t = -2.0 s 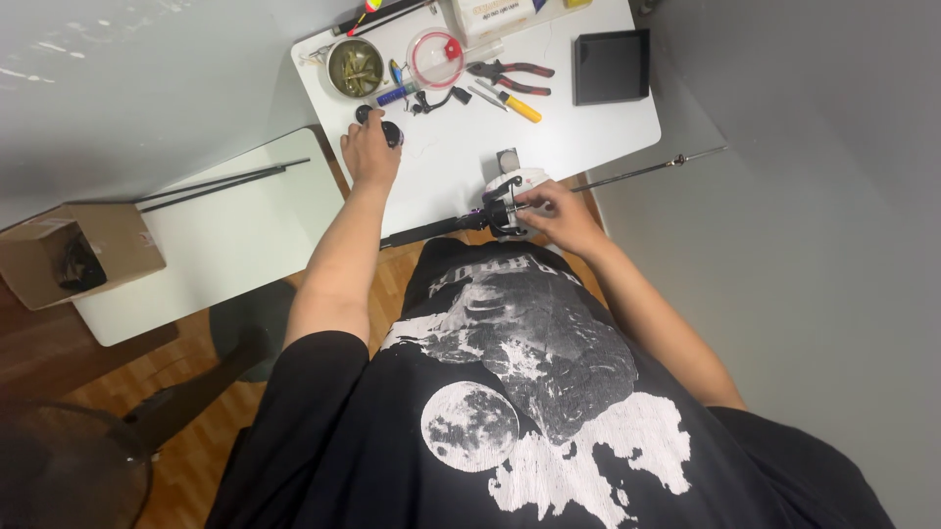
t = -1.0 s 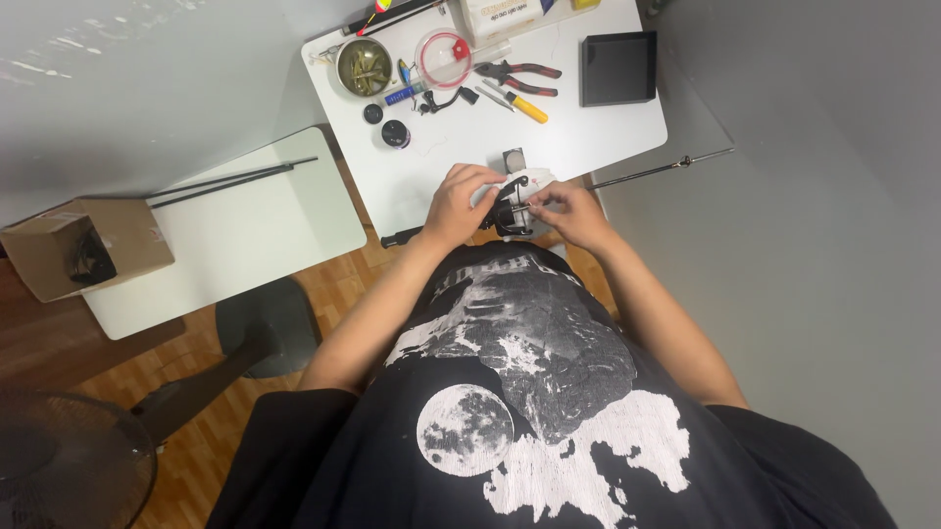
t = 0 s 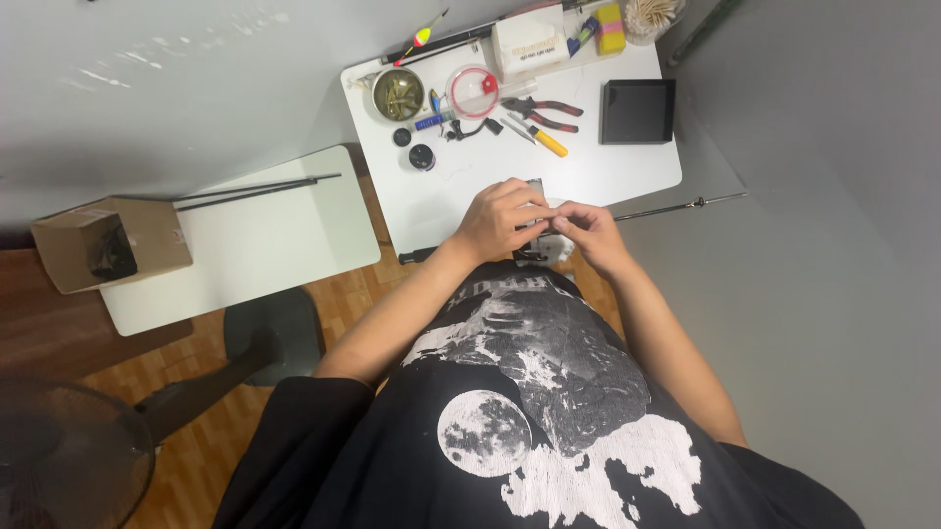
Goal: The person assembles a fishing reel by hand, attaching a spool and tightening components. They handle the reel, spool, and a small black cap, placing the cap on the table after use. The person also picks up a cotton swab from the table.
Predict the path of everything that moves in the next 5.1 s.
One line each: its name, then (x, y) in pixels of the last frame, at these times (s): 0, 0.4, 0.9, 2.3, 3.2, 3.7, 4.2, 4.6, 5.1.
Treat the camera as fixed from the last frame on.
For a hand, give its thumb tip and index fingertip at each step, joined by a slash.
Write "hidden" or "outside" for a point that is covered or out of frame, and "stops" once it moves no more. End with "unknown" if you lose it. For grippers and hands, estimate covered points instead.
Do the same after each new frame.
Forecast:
cotton swab: hidden hidden hidden hidden hidden hidden (695, 152) (580, 221) (563, 225)
left hand: (547, 222)/(552, 212) (475, 170)/(472, 159) (384, 156)/(379, 148) (440, 190)/(440, 180) (435, 237)/(432, 229) (446, 220)/(446, 213) (521, 194)/(529, 178) (543, 236)/(539, 201) (550, 246)/(541, 215)
right hand: (557, 222)/(549, 219) (563, 214)/(553, 206) (570, 218)/(566, 205) (648, 50)/(652, 36) (640, 11)/(646, 10) outside (696, 149)/(721, 132) (577, 224)/(589, 224) (565, 224)/(570, 221)

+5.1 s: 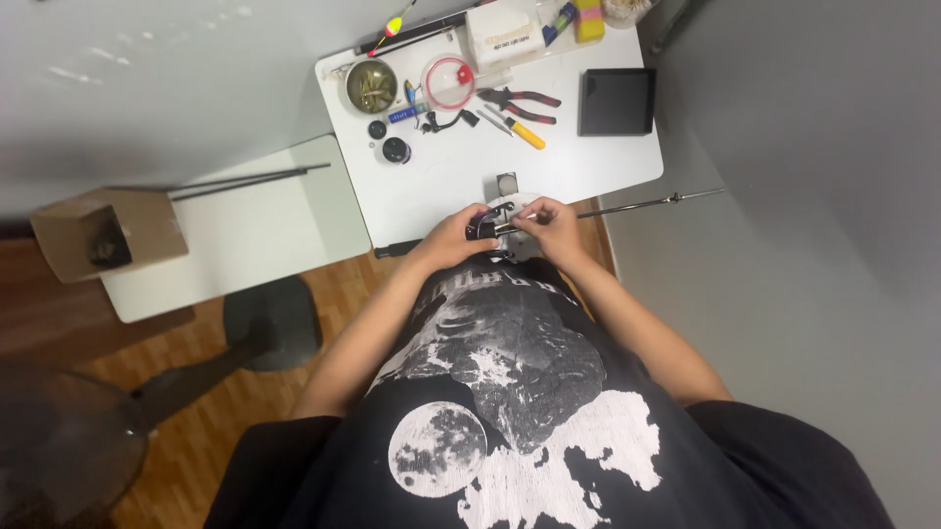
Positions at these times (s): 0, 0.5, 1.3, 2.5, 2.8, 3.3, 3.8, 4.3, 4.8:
cotton swab: (513, 222) (508, 233) (509, 243) (504, 227) (506, 223) (506, 230) (508, 239) (506, 241) (503, 232)
right hand: (515, 221)/(520, 218) (516, 236)/(513, 233) (512, 247)/(514, 250) (508, 231)/(506, 231) (508, 225)/(509, 225) (512, 229)/(507, 226) (512, 243)/(511, 248) (513, 249)/(508, 253) (510, 236)/(509, 239)

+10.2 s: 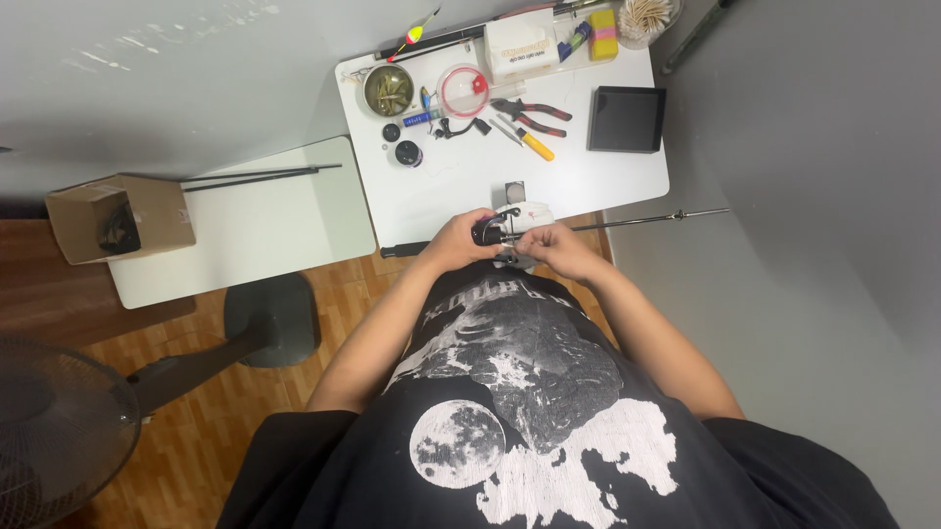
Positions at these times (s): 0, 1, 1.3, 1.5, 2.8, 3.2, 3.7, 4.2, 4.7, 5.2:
right hand: (520, 249)/(517, 256) (521, 249)/(521, 254) (519, 239)/(515, 239) (519, 239)/(516, 236) (518, 245)/(517, 251) (518, 249)/(516, 256) (517, 251)/(519, 258) (514, 228)/(517, 229) (516, 236)/(511, 235) (518, 252)/(515, 256)

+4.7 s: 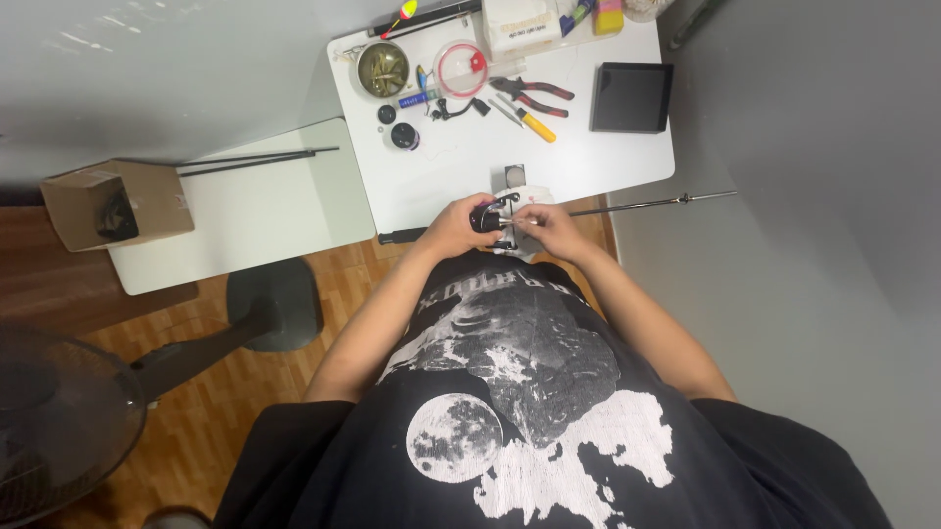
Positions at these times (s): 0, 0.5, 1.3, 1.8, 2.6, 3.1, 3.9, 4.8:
right hand: (518, 224)/(513, 223) (520, 240)/(517, 245) (521, 241)/(522, 245) (520, 242)/(521, 246) (517, 232)/(516, 230) (519, 235)/(516, 234) (516, 217)/(512, 218) (520, 237)/(519, 241)

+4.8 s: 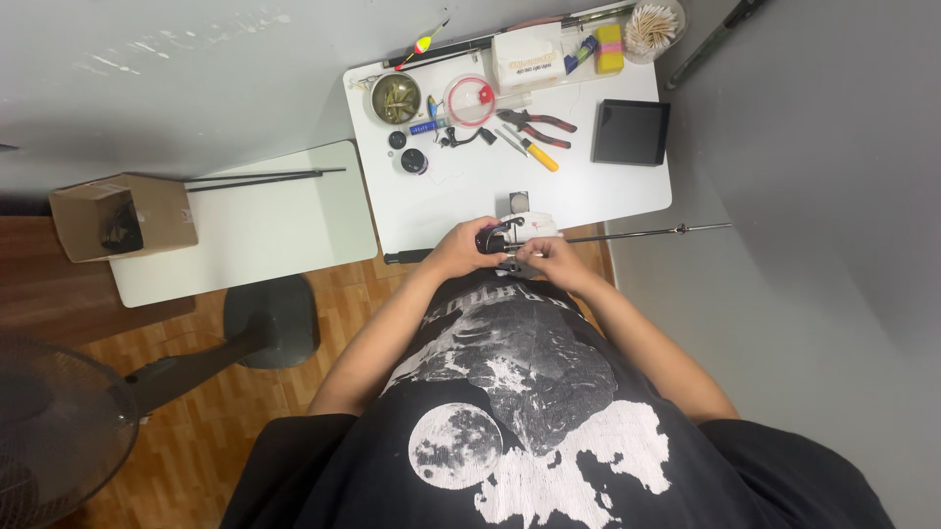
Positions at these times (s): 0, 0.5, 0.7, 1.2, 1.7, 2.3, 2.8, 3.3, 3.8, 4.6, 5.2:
cotton swab: (518, 256) (516, 254) (513, 247) (511, 240) (509, 237) (510, 238) (511, 239) (511, 235) (509, 240) stops
right hand: (521, 258)/(519, 263) (521, 260)/(519, 265) (518, 254)/(516, 256) (510, 245)/(518, 245) (511, 241)/(517, 241) (512, 243)/(517, 242) (517, 244)/(517, 240) (515, 238)/(514, 238) (514, 234)/(511, 236) (517, 250)/(514, 254) (516, 245)/(513, 245)

